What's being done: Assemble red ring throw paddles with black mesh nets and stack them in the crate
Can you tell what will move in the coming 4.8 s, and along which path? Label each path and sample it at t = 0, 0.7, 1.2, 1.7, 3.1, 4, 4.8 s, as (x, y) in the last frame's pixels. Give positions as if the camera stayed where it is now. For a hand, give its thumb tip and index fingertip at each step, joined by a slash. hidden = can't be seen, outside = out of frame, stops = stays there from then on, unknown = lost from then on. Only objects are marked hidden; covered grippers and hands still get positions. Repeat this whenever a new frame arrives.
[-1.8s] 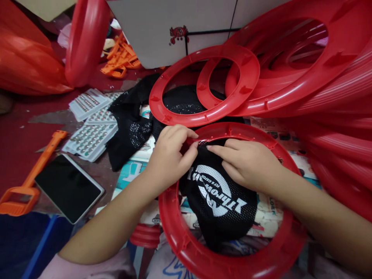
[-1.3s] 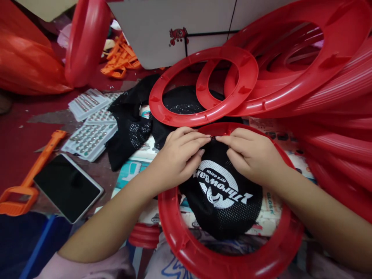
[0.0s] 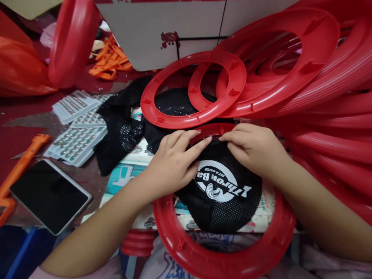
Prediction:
red plastic ring frame: (223, 203) (221, 205) (222, 211) (227, 230) (226, 227) (225, 223) (229, 228)
black mesh net with Throw Ball logo: (217, 184) (218, 183) (218, 182) (221, 190) (218, 190) (215, 192) (214, 198)
left hand: (196, 160)/(210, 140) (197, 161)/(208, 137) (199, 159)/(210, 134) (196, 174)/(201, 154) (219, 151)/(222, 157) (208, 156)/(212, 141) (218, 151)/(212, 157)
right hand: (229, 140)/(220, 141) (224, 139)/(220, 138) (226, 139)/(221, 140) (225, 157)/(216, 154) (237, 158)/(229, 155) (235, 169)/(231, 166) (238, 172)/(234, 176)

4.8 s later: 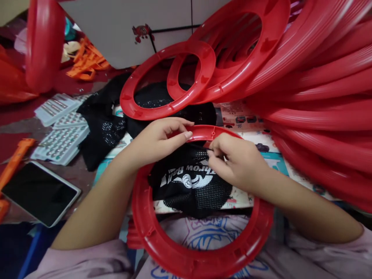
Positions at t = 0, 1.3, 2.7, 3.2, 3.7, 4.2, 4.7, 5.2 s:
red plastic ring frame: (202, 201) (205, 202) (205, 198) (205, 197) (205, 196) (205, 196) (212, 193) (213, 201)
black mesh net with Throw Ball logo: (189, 178) (191, 177) (194, 176) (198, 175) (198, 174) (197, 174) (193, 169) (192, 176)
left hand: (192, 136)/(189, 142) (187, 137)/(189, 141) (193, 144)/(206, 139) (194, 146)/(212, 139) (194, 146)/(211, 139) (193, 143)/(210, 136) (184, 136)/(193, 123) (205, 138)/(211, 133)
right hand: (211, 153)/(208, 157) (209, 146)/(200, 142) (224, 146)/(214, 147) (231, 142)/(224, 148) (231, 143)/(225, 145) (230, 141)/(222, 142) (226, 161)/(227, 162) (219, 158)/(215, 162)

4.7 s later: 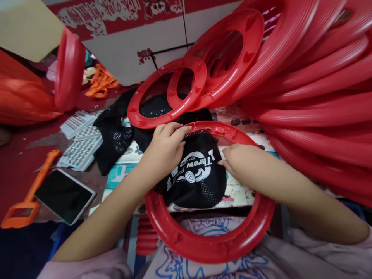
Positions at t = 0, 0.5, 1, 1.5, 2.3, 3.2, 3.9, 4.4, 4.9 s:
red plastic ring frame: (210, 192) (211, 200) (207, 199) (207, 200) (208, 201) (206, 199) (207, 199) (204, 196) (209, 195)
left hand: (183, 141)/(190, 129) (201, 142)/(206, 137) (197, 147)/(197, 144) (197, 137)/(194, 143) (197, 137)/(194, 144) (200, 147)/(210, 142) (201, 149)/(212, 143) (192, 143)/(195, 134) (185, 143)/(187, 124)
right hand: (222, 162)/(223, 164) (216, 160)/(213, 164) (216, 156)/(207, 158) (215, 152)/(205, 148) (215, 150)/(205, 143) (224, 142)/(217, 143) (224, 146)/(221, 148) (222, 165)/(224, 168) (221, 148)/(209, 145)

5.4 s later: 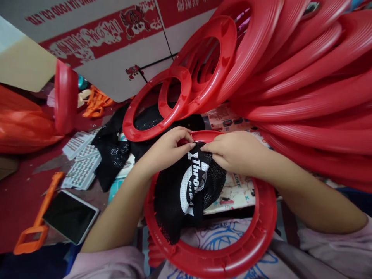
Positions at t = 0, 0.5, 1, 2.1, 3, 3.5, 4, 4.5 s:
black mesh net with Throw Ball logo: (189, 186) (190, 188) (190, 188) (194, 190) (196, 190) (190, 194) (189, 194) (190, 203)
left hand: (195, 144)/(193, 146) (194, 143)/(194, 146) (193, 142)/(193, 145) (199, 152)/(208, 148) (198, 149)/(207, 140) (192, 149)/(198, 137) (181, 149)/(183, 134) (191, 148)/(194, 148)
right hand: (212, 152)/(202, 150) (211, 151)/(204, 148) (210, 150)/(204, 147) (223, 148)/(212, 153) (217, 141)/(216, 144) (215, 157)/(212, 159) (212, 160)/(213, 165) (213, 154)/(204, 159)

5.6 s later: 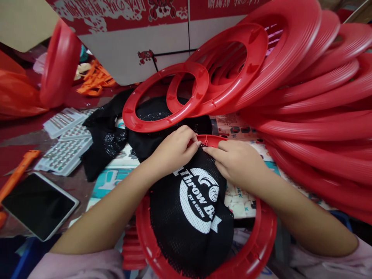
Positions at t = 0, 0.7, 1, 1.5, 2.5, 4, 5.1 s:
left hand: (199, 142)/(197, 145) (204, 151)/(210, 146) (204, 156)/(213, 146) (204, 155)/(213, 146) (190, 149)/(193, 135) (198, 140)/(195, 145) (204, 152)/(211, 144)
right hand: (215, 155)/(205, 151) (224, 154)/(216, 156) (224, 147)/(218, 149) (223, 146)/(217, 148) (227, 164)/(219, 164) (216, 153)/(208, 150) (225, 147)/(219, 150)

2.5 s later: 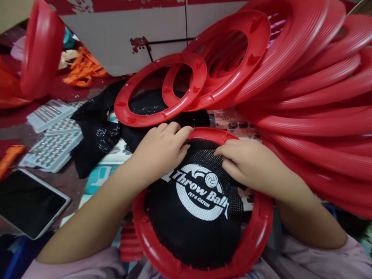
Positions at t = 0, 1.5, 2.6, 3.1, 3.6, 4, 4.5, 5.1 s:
black mesh net with Throw Ball logo: (194, 200) (193, 202) (194, 201) (194, 203) (192, 199) (201, 203) stops
left hand: (187, 144)/(190, 130) (196, 135)/(192, 140) (201, 147)/(209, 140) (200, 148)/(207, 144) (191, 143)/(193, 132) (190, 144)/(180, 134) (200, 146)/(203, 142) (195, 148)/(198, 146)
right hand: (225, 159)/(217, 160) (213, 148)/(205, 145) (223, 142)/(216, 146) (223, 146)/(217, 148) (222, 168)/(219, 169) (216, 168)/(219, 167) (220, 169)/(220, 174) (213, 166)/(210, 171)

